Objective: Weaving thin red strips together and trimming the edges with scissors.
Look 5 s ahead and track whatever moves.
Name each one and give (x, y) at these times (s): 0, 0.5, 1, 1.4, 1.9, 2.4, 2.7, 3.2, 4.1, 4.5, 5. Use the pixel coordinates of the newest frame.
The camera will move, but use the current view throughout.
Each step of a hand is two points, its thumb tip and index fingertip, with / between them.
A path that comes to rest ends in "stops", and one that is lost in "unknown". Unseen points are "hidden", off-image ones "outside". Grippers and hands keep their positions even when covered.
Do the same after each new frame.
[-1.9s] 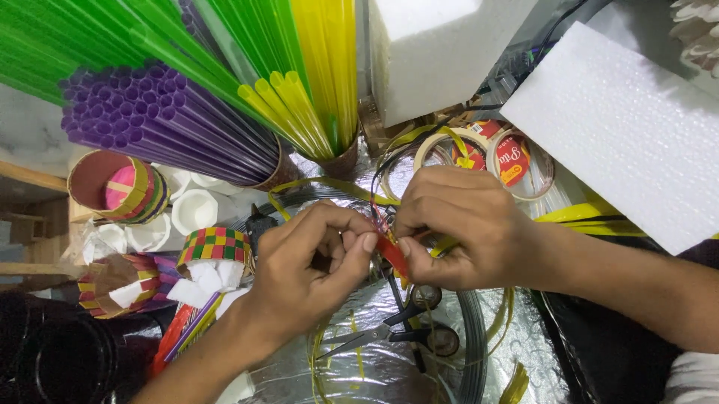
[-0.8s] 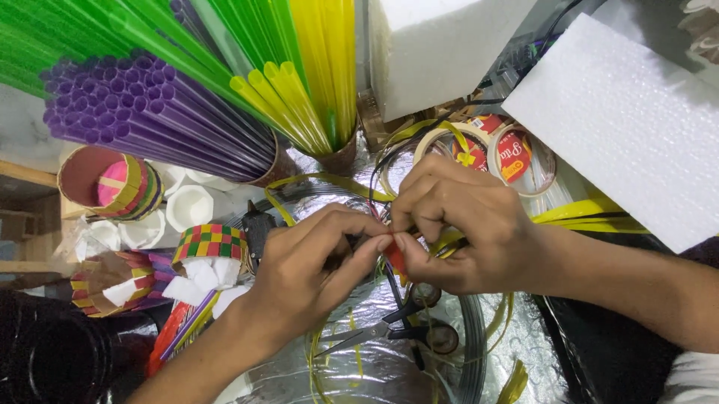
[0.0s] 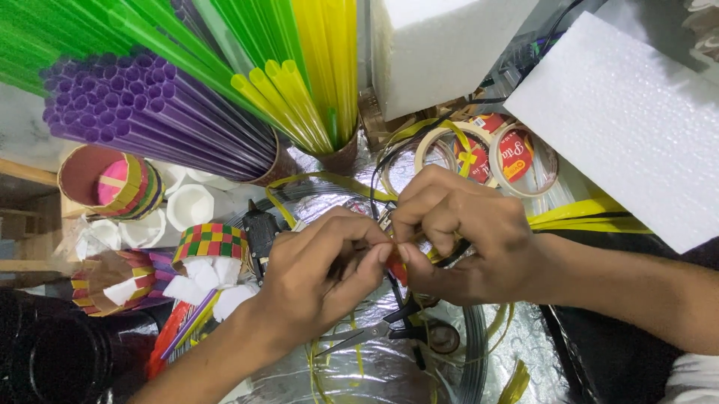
bundle of split red and multicolored straw strips: (395, 260) (376, 250) (369, 239) (393, 257) (392, 260) (392, 264) (392, 265) (392, 264) (390, 256) (391, 254) (374, 250)
left hand: (385, 249)/(381, 243) (355, 218)/(349, 214) (352, 217)/(349, 211) (386, 246)/(379, 230) (389, 247)/(382, 231) (387, 248)/(384, 237) (387, 248)/(384, 237) (388, 249)/(385, 238) (375, 238)/(373, 231) (362, 230)/(362, 223) (343, 212)/(338, 207)
right hand: (395, 250)/(448, 251) (404, 362)/(419, 355) (468, 365)/(464, 359) (394, 240)/(421, 244) (396, 243)/(437, 250) (398, 245)/(440, 251) (400, 247)/(442, 247) (400, 249)/(440, 247) (402, 260)/(446, 271) (410, 271)/(457, 277) (428, 351)/(441, 350)

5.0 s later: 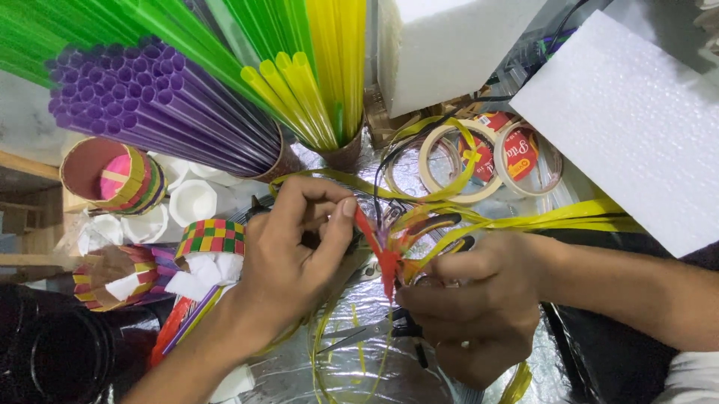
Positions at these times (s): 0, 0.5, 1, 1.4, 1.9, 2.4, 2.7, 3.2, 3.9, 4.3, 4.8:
bundle of split red and multicolored straw strips: (380, 247) (373, 237) (395, 253) (395, 258) (396, 259) (396, 260) (397, 261) (402, 258) (393, 255) (393, 257) (381, 243)
left hand: (349, 208)/(343, 203) (352, 211)/(347, 207) (392, 242)/(388, 229) (392, 244)/(389, 233) (389, 241)/(387, 233) (392, 244)/(389, 233) (394, 245)/(391, 234) (393, 245)/(392, 239) (388, 242)/(378, 242) (391, 247)/(381, 246) (364, 229)/(358, 229)
right hand: (433, 349)/(446, 348) (442, 336)/(472, 319) (400, 236)/(430, 244) (399, 240)/(439, 249) (402, 241)/(437, 241) (403, 243)/(441, 241) (402, 241)/(442, 242) (402, 246)/(450, 247) (390, 249)/(435, 251) (392, 256)/(443, 256) (398, 296)/(403, 286)

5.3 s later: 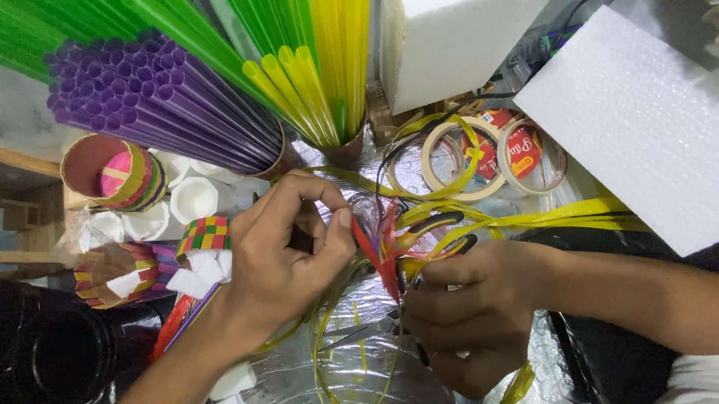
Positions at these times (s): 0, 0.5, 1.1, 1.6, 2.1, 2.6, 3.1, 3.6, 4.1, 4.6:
bundle of split red and multicolored straw strips: (379, 249) (377, 236) (377, 235) (382, 237) (402, 235) (371, 205) (384, 217) (382, 211) (387, 214) (388, 209)
left hand: (343, 210)/(337, 210) (365, 222)/(357, 224) (353, 227)/(347, 226) (351, 243)/(347, 233) (427, 319)/(394, 246) (392, 243)/(396, 224) (399, 256)/(402, 247) (398, 253)/(407, 238) (402, 260)/(408, 247) (402, 258)/(406, 253)
right hand: (437, 371)/(440, 358) (462, 252)/(484, 267) (396, 231)/(392, 220) (386, 221)/(389, 202) (401, 246)/(420, 206) (435, 220)/(456, 216) (394, 213)/(405, 204) (398, 214)/(402, 205) (393, 228)/(407, 208) (438, 185)/(461, 169)

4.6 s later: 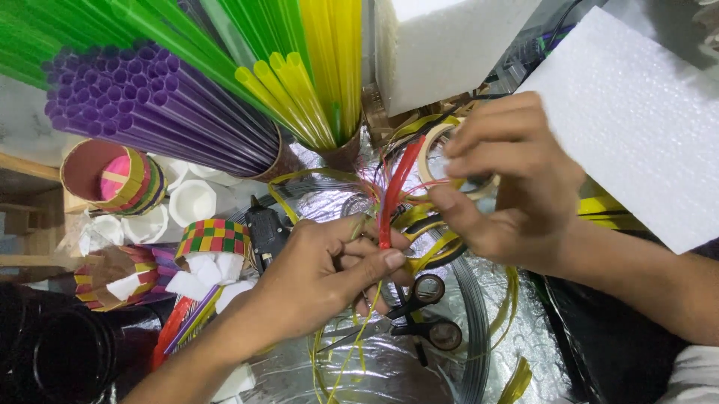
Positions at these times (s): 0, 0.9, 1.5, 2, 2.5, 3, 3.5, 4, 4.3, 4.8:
left hand: (399, 259)/(404, 255) (397, 260)/(407, 250) (397, 260)/(405, 256) (394, 251)/(405, 243) (386, 245)/(399, 235) (393, 251)/(406, 246) (400, 262)/(412, 256) (391, 248)/(405, 245) (385, 243)/(398, 241) (385, 258)/(355, 204)
right hand: (434, 187)/(456, 171) (402, 209)/(392, 154) (405, 196)/(396, 173) (405, 204)/(410, 199) (417, 268)/(398, 246) (433, 175)/(436, 133) (415, 192)/(398, 168) (424, 266)/(415, 251) (410, 286)/(413, 284) (400, 236)/(400, 226)

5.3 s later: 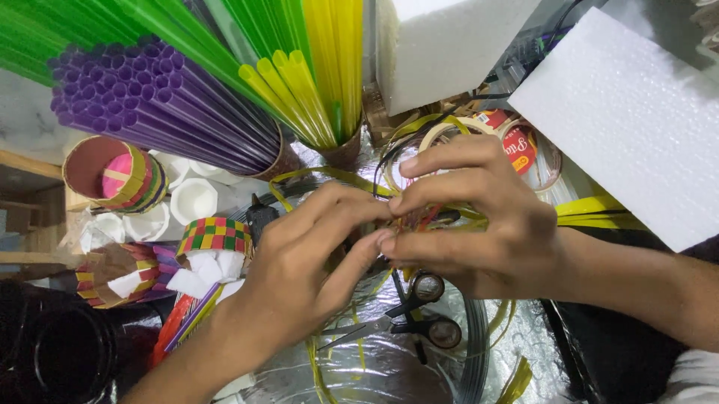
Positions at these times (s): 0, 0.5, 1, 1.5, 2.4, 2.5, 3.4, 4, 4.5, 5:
bundle of split red and multicolored straw strips: (393, 224) (382, 232) (364, 198) (376, 204) (362, 216) (364, 218) (393, 227) (389, 229) (367, 229) (387, 233)
left hand: (383, 233)/(393, 210) (364, 213)/(370, 207) (341, 206)/(348, 200) (359, 223)/(364, 214) (368, 227)/(366, 242) (368, 227)/(354, 254) (394, 249)/(391, 210) (382, 246)/(381, 234) (356, 217)/(351, 213) (385, 260)/(365, 174)
right hand: (392, 260)/(379, 250) (387, 287)/(386, 267) (416, 204)/(420, 149) (400, 191)/(387, 154) (404, 284)/(389, 265) (395, 289)/(387, 281) (412, 241)/(400, 233) (397, 251)/(417, 236) (407, 326)/(396, 319) (419, 260)/(407, 248)

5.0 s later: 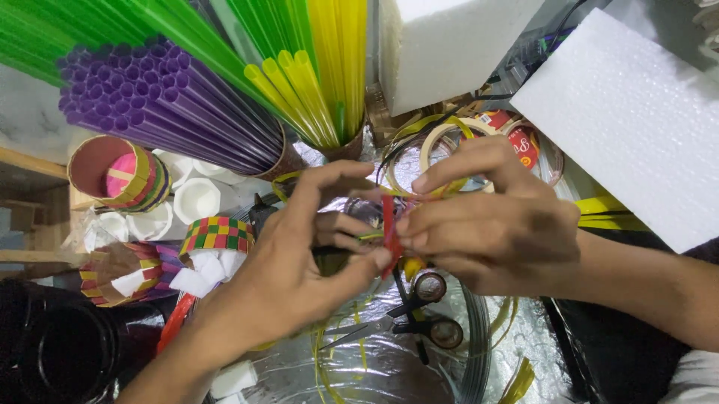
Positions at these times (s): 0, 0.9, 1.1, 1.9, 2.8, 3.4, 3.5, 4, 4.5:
bundle of split red and multicolored straw strips: (391, 232) (377, 212) (377, 211) (380, 215) (392, 214) (375, 208) (385, 215) (403, 229) (386, 231)
left hand: (389, 259)/(368, 174) (379, 238)/(368, 157) (383, 241)/(369, 161) (383, 239)/(373, 167) (394, 250)/(380, 159) (381, 233)/(350, 142) (395, 244)/(366, 156) (411, 265)/(392, 178) (384, 229)/(380, 212)
right hand: (422, 259)/(411, 248) (399, 265)/(419, 221) (389, 231)/(401, 179) (393, 236)/(399, 220) (421, 204)/(449, 193) (408, 309)/(416, 304) (441, 271)/(440, 271) (404, 217)/(431, 199) (392, 227)/(405, 203)

